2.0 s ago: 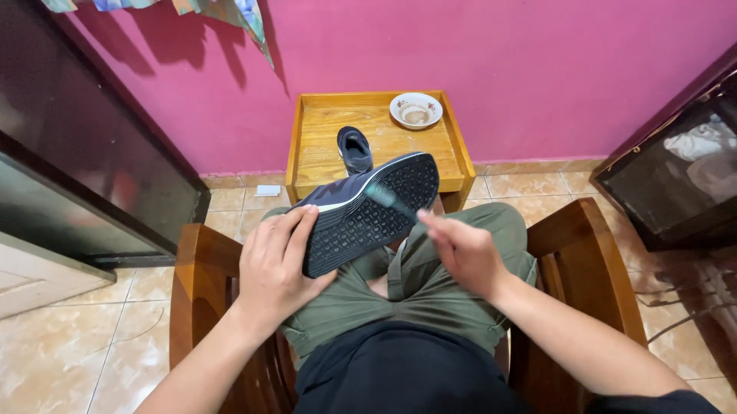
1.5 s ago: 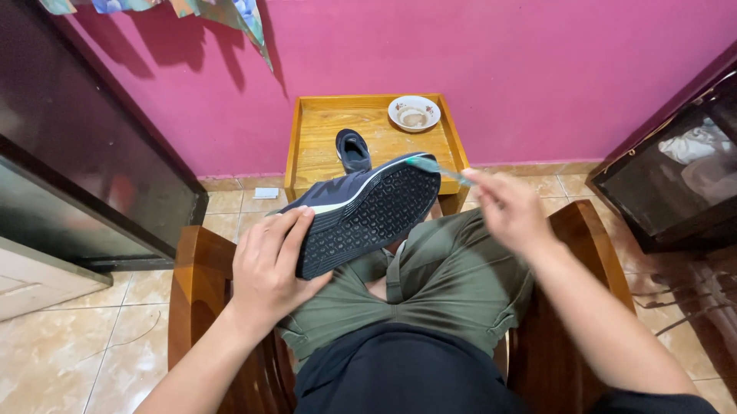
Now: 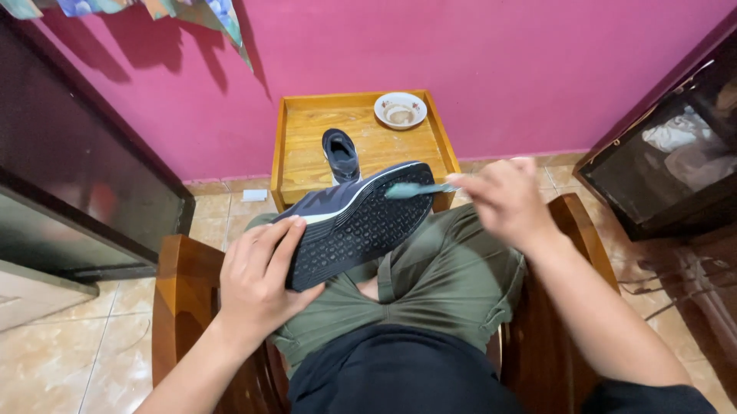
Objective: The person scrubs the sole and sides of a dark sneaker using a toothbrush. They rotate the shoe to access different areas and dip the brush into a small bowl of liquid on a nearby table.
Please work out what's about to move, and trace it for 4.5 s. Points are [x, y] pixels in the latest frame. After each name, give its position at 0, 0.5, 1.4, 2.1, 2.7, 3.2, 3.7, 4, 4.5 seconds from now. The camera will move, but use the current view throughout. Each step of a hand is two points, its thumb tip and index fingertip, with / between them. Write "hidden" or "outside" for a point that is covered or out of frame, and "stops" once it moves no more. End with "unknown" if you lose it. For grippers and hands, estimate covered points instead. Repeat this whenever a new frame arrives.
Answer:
teal toothbrush: [433, 189] [431, 193] [409, 198] [427, 193] [481, 179] [435, 204] [465, 186] [472, 179] [474, 170]
left hand: [328, 266]/[304, 221] [331, 269]/[312, 225] [327, 268]/[303, 219] [320, 265]/[289, 221] [325, 273]/[288, 222] [318, 268]/[287, 220] [318, 265]/[285, 216] [317, 266]/[284, 216] [315, 268]/[279, 219]
right hand: [467, 186]/[455, 183] [472, 186]/[456, 182] [428, 186]/[434, 184] [442, 190]/[463, 176] [505, 180]/[521, 168] [452, 203]/[473, 184] [482, 187]/[496, 177] [495, 181]/[509, 171] [494, 172]/[509, 164]

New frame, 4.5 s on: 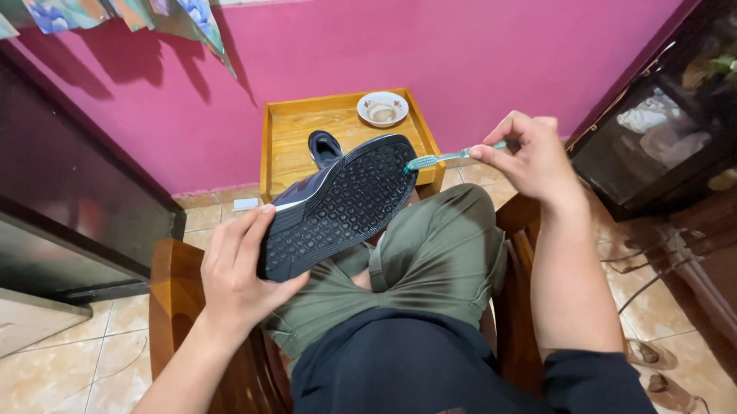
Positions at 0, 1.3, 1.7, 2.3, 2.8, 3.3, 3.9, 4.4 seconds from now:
dark navy sneaker: [337, 206] [324, 198] [320, 195] [326, 203] [325, 205] [325, 204] [316, 205] [323, 205]
teal toothbrush: [455, 155] [394, 207] [392, 195] [382, 185] [412, 162] [364, 205] [370, 194] [376, 191]
left hand: [310, 257]/[271, 210] [301, 246]/[264, 203] [298, 242]/[261, 201] [302, 246]/[268, 207] stops
right hand: [474, 156]/[487, 147] [410, 204]/[423, 200] [415, 195]/[430, 189] [400, 188]/[417, 182] [426, 165]/[442, 165] [375, 204]/[395, 199] [383, 199]/[395, 203] [383, 199]/[391, 203]

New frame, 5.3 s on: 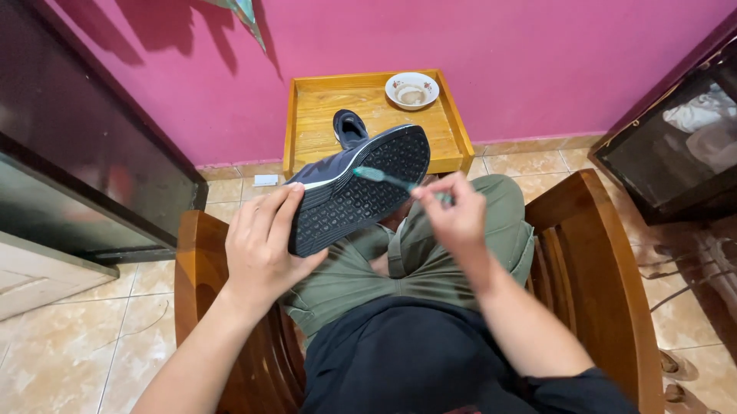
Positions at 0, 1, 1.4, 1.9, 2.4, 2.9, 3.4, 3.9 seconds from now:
dark navy sneaker: [357, 189] [360, 193] [357, 186] [359, 190] [366, 191] [363, 190] [386, 156] [410, 130]
teal toothbrush: [401, 183] [431, 196] [435, 173] [401, 202] [426, 189] [416, 203] [428, 190] [534, 135]
left hand: [328, 231]/[302, 186] [325, 235]/[301, 184] [327, 234]/[299, 183] [328, 233]/[306, 184] [335, 235]/[312, 185] [332, 234]/[309, 186] [355, 213]/[322, 154] [369, 203]/[321, 148]
right hand: [411, 193]/[424, 194] [457, 206]/[448, 196] [460, 192]/[454, 182] [437, 217]/[428, 207] [456, 193]/[446, 187] [456, 198]/[446, 194] [473, 187]/[457, 178] [569, 128]/[585, 127]

